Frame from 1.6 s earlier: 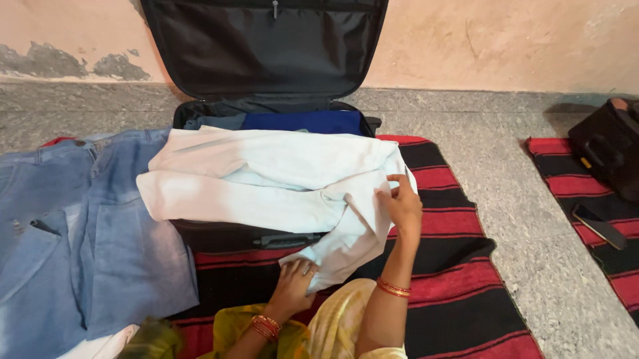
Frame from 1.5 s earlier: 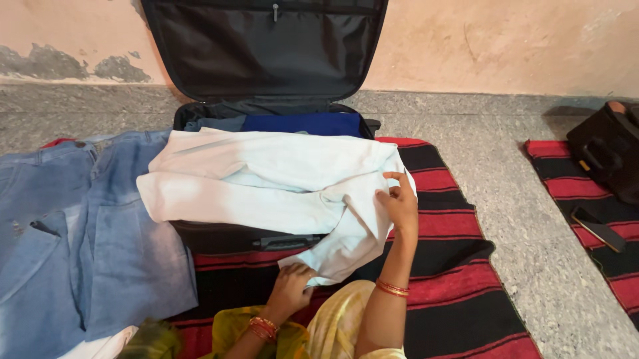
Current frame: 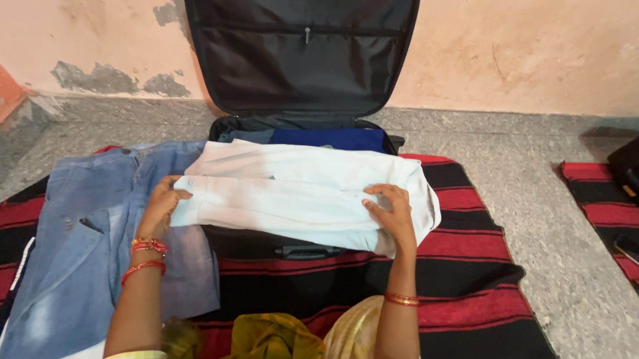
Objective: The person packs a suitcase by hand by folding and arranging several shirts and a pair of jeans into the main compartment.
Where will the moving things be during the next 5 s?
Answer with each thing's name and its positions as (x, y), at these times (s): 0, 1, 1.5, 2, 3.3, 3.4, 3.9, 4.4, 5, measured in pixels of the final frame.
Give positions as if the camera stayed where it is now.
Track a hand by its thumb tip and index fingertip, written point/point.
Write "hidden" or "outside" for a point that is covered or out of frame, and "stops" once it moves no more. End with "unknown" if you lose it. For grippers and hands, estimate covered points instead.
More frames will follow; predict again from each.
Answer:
pale blue button-up shirt: (305, 194) (295, 195) (301, 194) (293, 194) (324, 194) stops
left hand: (191, 194)/(186, 176) (199, 239)/(202, 235) (195, 215)/(196, 209) (178, 191)/(174, 183) (305, 202)/(312, 178) (304, 203)/(314, 182) (301, 198)/(299, 174) stops
right hand: (366, 205)/(369, 195) (303, 208)/(299, 190) (291, 213)/(288, 198) (293, 213)/(290, 199) (308, 210)/(303, 199) (311, 208)/(305, 198) (305, 198)/(301, 180) (292, 160)/(286, 150) (309, 150)/(306, 150)

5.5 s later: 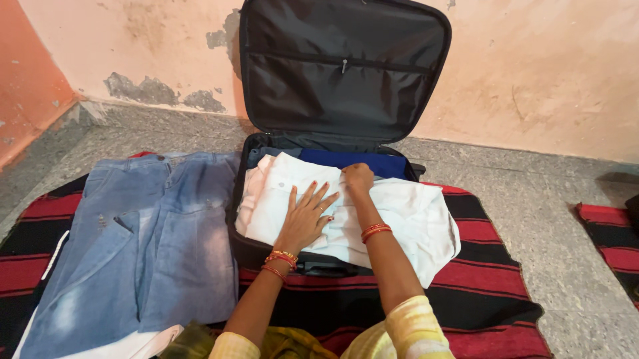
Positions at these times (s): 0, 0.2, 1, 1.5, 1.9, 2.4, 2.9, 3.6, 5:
pale blue button-up shirt: (351, 213) (353, 214) (354, 213) (352, 215) (351, 215) (331, 204) (305, 213) (343, 214) (350, 223)
left hand: (332, 219)/(338, 194) (332, 219)/(338, 194) (322, 207)/(321, 191) (287, 192)/(285, 182) (278, 199)/(257, 198) (243, 166)/(232, 164) (224, 175)/(214, 173) (373, 207)/(370, 193) (320, 210)/(315, 207)
right hand: (350, 169)/(346, 168) (353, 174)/(350, 168) (383, 234)/(384, 224) (377, 232)/(386, 208) (378, 232)/(387, 209) (367, 223)/(380, 198) (348, 227)/(349, 205) (389, 211)/(381, 200) (395, 219)/(408, 202)

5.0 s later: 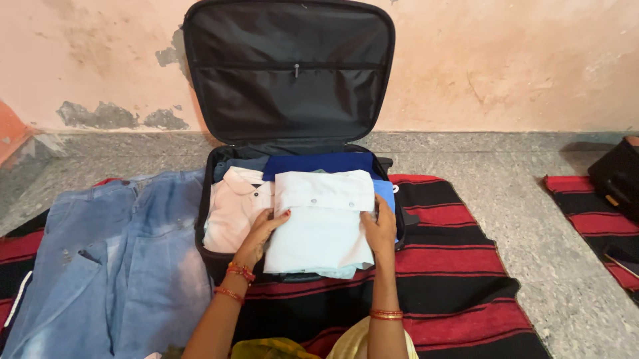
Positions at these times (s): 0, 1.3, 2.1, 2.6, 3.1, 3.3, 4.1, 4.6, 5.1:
pale blue button-up shirt: (321, 222) (324, 200) (328, 210) (326, 205) (331, 214) (333, 214) (326, 216) (267, 162) (263, 181)
left hand: (287, 214)/(285, 211) (342, 244)/(362, 224) (281, 194)/(271, 187) (276, 171)/(273, 165) (283, 209)/(278, 201) (294, 222)/(288, 230) (280, 228)/(285, 212) (224, 169)/(215, 152) (229, 194)/(212, 172)
right hand: (364, 212)/(376, 193) (382, 210)/(369, 202) (376, 208)/(378, 194) (368, 219)/(374, 197) (368, 216)/(372, 200) (362, 219)/(371, 198) (362, 221)/(367, 193) (306, 173)/(311, 147) (293, 182)/(302, 165)

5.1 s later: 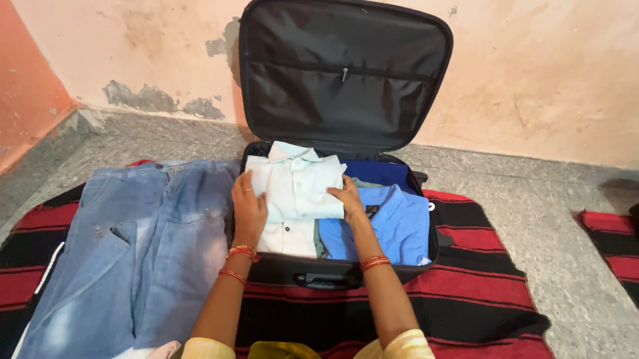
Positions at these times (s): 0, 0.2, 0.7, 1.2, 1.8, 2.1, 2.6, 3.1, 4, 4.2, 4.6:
left hand: (264, 195)/(251, 172) (291, 208)/(284, 182) (296, 215)/(289, 191) (298, 222)/(288, 195) (297, 226)/(286, 196) (299, 228)/(286, 195) (297, 234)/(287, 203) (293, 248)/(285, 225) (225, 307)/(198, 272) (135, 322)/(98, 313) (85, 350)/outside
right hand: (326, 190)/(335, 173) (327, 183)/(339, 162) (275, 183)/(280, 163) (276, 183)/(280, 167) (286, 193)/(286, 171) (301, 200)/(304, 176) (306, 217)/(305, 195) (304, 243)/(303, 215) (287, 259)/(293, 230) (243, 301)/(235, 270) (228, 353)/(211, 328)

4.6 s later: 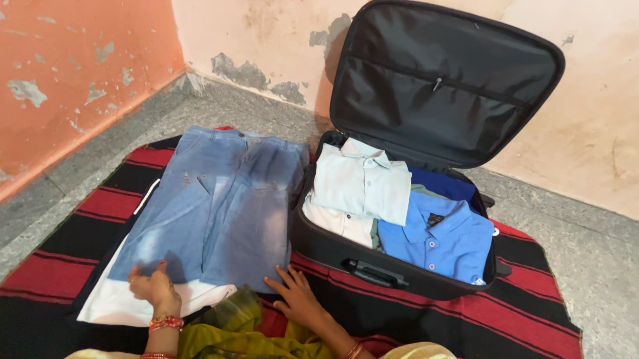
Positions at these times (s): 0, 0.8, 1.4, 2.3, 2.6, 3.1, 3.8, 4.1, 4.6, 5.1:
blue denim jeans: (215, 204) (221, 207) (263, 205) (264, 210) (264, 210) (261, 212) (261, 209) (249, 211) (228, 245) (235, 241)
left hand: (164, 263)/(135, 265) (143, 250)/(131, 246) (282, 281)/(293, 266) (235, 263)/(227, 254) (228, 261)/(216, 262) (221, 262)/(200, 258) (224, 254)/(209, 248) (200, 245)/(179, 239) (144, 274)/(148, 267) (174, 271)/(158, 249)
right hand: (274, 305)/(265, 279) (280, 293)/(279, 269) (284, 289)/(283, 275) (296, 270)/(287, 263) (292, 271)/(281, 270) (284, 282)/(279, 280) (281, 289)/(274, 263) (280, 293)/(269, 257) (256, 335)/(232, 298) (257, 309)/(256, 278)

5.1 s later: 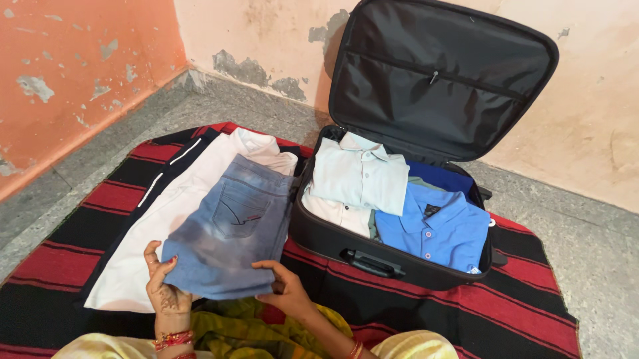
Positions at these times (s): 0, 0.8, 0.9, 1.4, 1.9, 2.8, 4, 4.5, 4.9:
blue denim jeans: (232, 231) (214, 288) (228, 266) (241, 261) (235, 263) (231, 254) (336, 261) (391, 250) (397, 251)
left hand: (172, 261)/(156, 240) (130, 280)/(137, 279) (153, 252)/(160, 240) (208, 245)/(208, 235) (268, 299)/(258, 269) (240, 254)/(239, 247) (282, 210)/(280, 205) (359, 214)/(345, 188) (361, 226)/(361, 183)
right hand: (255, 297)/(253, 267) (259, 329)/(253, 316) (267, 288)/(265, 278) (284, 270)/(284, 257) (284, 274)/(291, 263) (290, 270)/(292, 257) (410, 235)/(387, 224) (446, 245)/(450, 236) (440, 256)/(473, 226)

